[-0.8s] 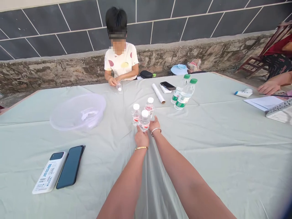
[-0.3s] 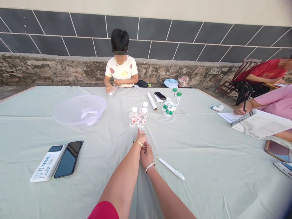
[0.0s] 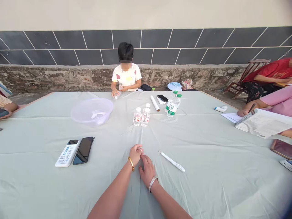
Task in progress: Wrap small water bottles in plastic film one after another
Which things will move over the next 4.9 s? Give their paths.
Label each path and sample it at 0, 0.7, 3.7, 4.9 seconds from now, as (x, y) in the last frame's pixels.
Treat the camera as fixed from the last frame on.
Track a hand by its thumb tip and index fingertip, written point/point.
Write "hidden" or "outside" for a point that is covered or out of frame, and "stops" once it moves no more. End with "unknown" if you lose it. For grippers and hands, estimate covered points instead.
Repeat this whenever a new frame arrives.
small water bottle with red label: (117, 95) hidden (126, 177) (125, 180)
white utility knife: (172, 161) (172, 161) (165, 160) (169, 162)
left hand: (140, 149)/(142, 146) (135, 204)/(133, 181) (127, 174)/(125, 177) (118, 180)/(118, 179)
right hand: (142, 167)/(138, 155) (133, 180)/(130, 173) (161, 162)/(159, 160) (171, 167)/(168, 159)

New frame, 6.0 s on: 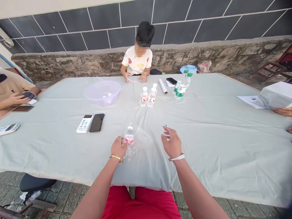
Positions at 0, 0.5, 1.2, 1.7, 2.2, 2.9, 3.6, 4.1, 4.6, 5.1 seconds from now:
small water bottle with red label: (129, 141) (131, 143) (143, 141) (152, 133) (150, 117) (149, 100) stops
piece of clear plastic film: (130, 148) (127, 148) (122, 143) (124, 143) (129, 138) (117, 151) (129, 158) (130, 149) (130, 145) (98, 108)
left hand: (126, 140)/(123, 138) (119, 137)/(120, 139) (109, 136)/(107, 139) (109, 150)/(109, 151) (112, 146)/(111, 149) (111, 154)/(111, 151) (126, 146)/(124, 152) (126, 147)/(129, 148) (127, 147)/(127, 139) (99, 108)/(97, 106)
right hand: (160, 136)/(158, 128) (131, 141)/(131, 143) (143, 139)/(146, 128) (149, 134)/(150, 131) unknown

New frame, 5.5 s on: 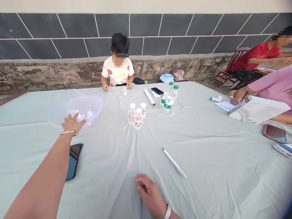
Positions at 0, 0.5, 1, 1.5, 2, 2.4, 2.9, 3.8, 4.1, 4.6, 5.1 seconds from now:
left hand: (86, 119)/(77, 113) (102, 174)/(99, 159) (84, 203)/(74, 182) (77, 200)/(69, 185) stops

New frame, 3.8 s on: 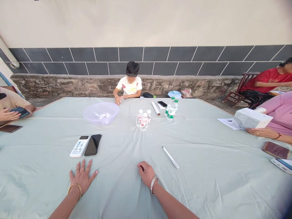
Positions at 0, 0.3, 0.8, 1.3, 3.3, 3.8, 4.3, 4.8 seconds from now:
small water bottle with red label: (121, 100) (121, 100) (121, 100) (121, 100) (139, 161) (136, 170) (140, 167) hidden
white utility knife: (171, 157) (171, 157) (171, 157) (171, 157) (171, 157) (166, 156) (141, 144) (170, 155)
piece of clear plastic film: hidden hidden hidden hidden (138, 174) (138, 183) (143, 179) hidden
left hand: (95, 170)/(90, 161) (95, 170)/(90, 161) (95, 170)/(90, 161) (95, 170)/(90, 161) (112, 170)/(111, 166) (135, 167)/(130, 165) (141, 167)/(135, 161) unknown
right hand: (142, 167)/(137, 168) (142, 167)/(137, 168) (142, 167)/(137, 168) (142, 167)/(137, 168) (137, 163)/(137, 169) (166, 160)/(168, 154) (146, 147)/(143, 145) (176, 161)/(172, 159)

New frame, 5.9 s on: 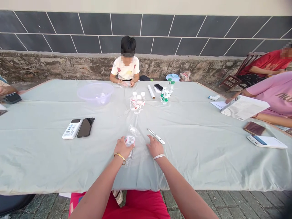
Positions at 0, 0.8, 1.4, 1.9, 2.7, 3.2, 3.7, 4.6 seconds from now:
small water bottle with red label: (130, 143) (120, 143) (126, 144) (135, 133) (132, 103) (133, 106) stops
piece of clear plastic film: (130, 151) (120, 152) (123, 154) (112, 140) (94, 135) (107, 159) (110, 156) (123, 149)
left hand: (132, 143)/(124, 137) (115, 140)/(113, 144) (121, 141)/(121, 146) (99, 137)/(99, 143) (102, 147)/(101, 145) (101, 147)/(99, 149) unknown
right hand: (148, 144)/(146, 137) (122, 137)/(125, 136) (124, 135)/(126, 139) (136, 130)/(137, 128) (130, 108)/(136, 104) (108, 150)/(105, 163) (128, 160)/(125, 161) (142, 144)/(139, 147)

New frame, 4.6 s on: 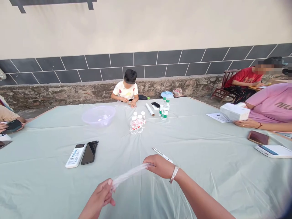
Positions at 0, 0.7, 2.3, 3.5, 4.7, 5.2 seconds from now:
piece of clear plastic film: (130, 174) (128, 191) (131, 181) (103, 130) (107, 119) hidden
left hand: (113, 181)/(113, 192) (127, 180)/(126, 188) (126, 187)/(126, 180) (102, 130)/(101, 128) (109, 120)/(103, 117) (111, 146)/(107, 141)
right hand: (148, 166)/(146, 170) (126, 197)/(128, 201) (132, 175)/(129, 179) unknown

